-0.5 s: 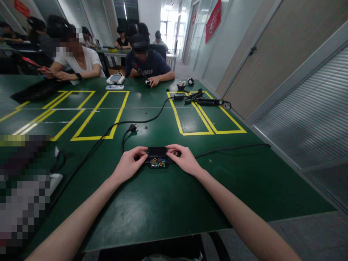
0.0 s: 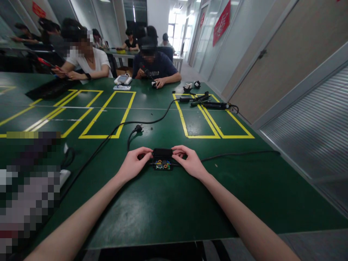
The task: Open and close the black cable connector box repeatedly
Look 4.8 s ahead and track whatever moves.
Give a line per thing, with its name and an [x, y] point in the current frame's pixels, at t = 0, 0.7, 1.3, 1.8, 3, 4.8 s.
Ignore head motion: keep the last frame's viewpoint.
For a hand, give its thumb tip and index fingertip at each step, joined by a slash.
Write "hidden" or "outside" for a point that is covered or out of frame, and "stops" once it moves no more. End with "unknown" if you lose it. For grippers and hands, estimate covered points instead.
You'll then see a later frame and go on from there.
circuit board with black power cord: [163, 165] [163, 165] [163, 166] [165, 166] [162, 166] [243, 141]
black connector box lid: [163, 154] [162, 159] [163, 162] [165, 163] [162, 163] [242, 138]
black connector box base: [163, 169] [163, 169] [163, 168] [165, 168] [163, 169] [243, 143]
left hand: [151, 153]/[154, 154] [147, 145]/[152, 157] [160, 165]/[162, 155] [161, 172]/[166, 165] [165, 171]/[165, 159] [157, 160]/[161, 156]
right hand: [172, 156]/[170, 150] [177, 149]/[172, 157] [170, 162]/[168, 161] [167, 164]/[167, 163] [153, 146]/[170, 156] [243, 133]/[244, 139]

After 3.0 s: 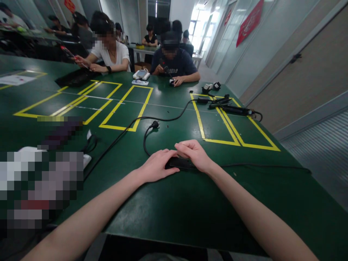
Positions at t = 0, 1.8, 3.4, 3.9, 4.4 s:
circuit board with black power cord: [178, 165] [267, 151] hidden hidden [259, 150]
black connector box lid: [178, 162] [266, 148] hidden hidden [255, 151]
black connector box base: [178, 167] [266, 154] hidden hidden [256, 155]
left hand: [178, 170]/[178, 158] [172, 157]/[176, 154] [173, 159]/[175, 161] stops
right hand: [174, 144]/[189, 156] [268, 142]/[269, 149] unknown

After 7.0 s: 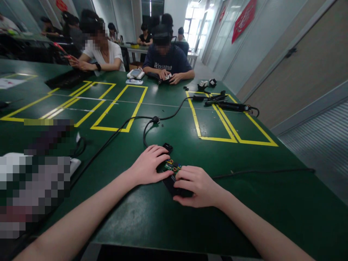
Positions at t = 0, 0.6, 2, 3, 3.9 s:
circuit board with black power cord: [172, 168] [171, 166] [168, 159] [169, 165] [169, 162]
black connector box base: [176, 188] [167, 175] [167, 175] [167, 175] [166, 169]
left hand: [172, 172]/[171, 161] [167, 167]/[166, 162] [157, 157]/[158, 155] [159, 164]/[151, 168] [159, 167]/[152, 164]
right hand: [173, 198]/[176, 191] [181, 172]/[181, 165] [180, 157]/[179, 159] [179, 163]/[177, 166] [178, 160]/[175, 160]

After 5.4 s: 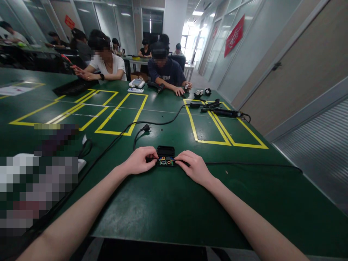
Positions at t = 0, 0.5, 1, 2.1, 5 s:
circuit board with black power cord: [166, 161] [167, 163] [167, 163] [167, 166] [255, 144]
black connector box lid: [166, 151] [166, 150] [167, 154] [168, 162] [255, 141]
black connector box base: [166, 165] [166, 165] [166, 165] [167, 168] [254, 146]
left hand: [155, 161]/[155, 162] [164, 169]/[166, 152] [163, 169]/[168, 152] [164, 169]/[168, 161] [170, 171]/[171, 167]
right hand: [175, 161]/[173, 162] [179, 158]/[174, 154] [177, 156]/[171, 149] [172, 169]/[173, 168] [251, 144]/[257, 143]

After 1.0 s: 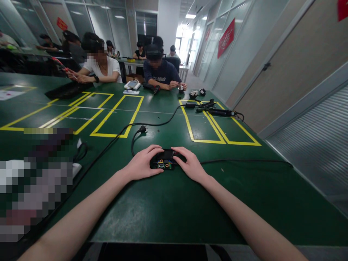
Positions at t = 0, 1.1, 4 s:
circuit board with black power cord: [164, 165] [165, 166] [249, 141]
black connector box lid: [164, 154] [165, 162] [249, 139]
black connector box base: [164, 169] [165, 168] [248, 143]
left hand: [161, 170]/[165, 152] [162, 170]/[165, 162] [168, 172]/[168, 167]
right hand: [174, 156]/[168, 149] [169, 170]/[171, 168] [245, 141]/[251, 141]

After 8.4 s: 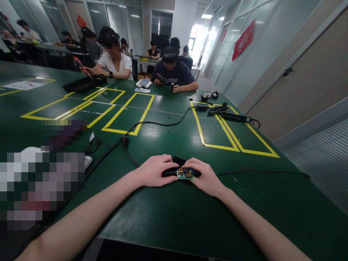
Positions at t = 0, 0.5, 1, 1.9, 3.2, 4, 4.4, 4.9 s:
circuit board with black power cord: [185, 174] [185, 166] [184, 168] [178, 170] [178, 165] [179, 167] [178, 176] [178, 176]
black connector box lid: [180, 162] [175, 162] [177, 160] [177, 157] stops
left hand: [176, 178]/[179, 167] [172, 170]/[166, 168] [174, 183]/[172, 161] [175, 180]/[174, 158] [170, 165]/[167, 166] [170, 158]/[162, 166] [172, 162]/[160, 173] [170, 163]/[158, 175]
right hand: [186, 173]/[181, 171] [192, 165]/[193, 165] [190, 170]/[189, 170] [186, 169]/[180, 168] [187, 166]/[187, 166] [192, 159]/[198, 172] [189, 164]/[198, 178] [189, 164]/[198, 177]

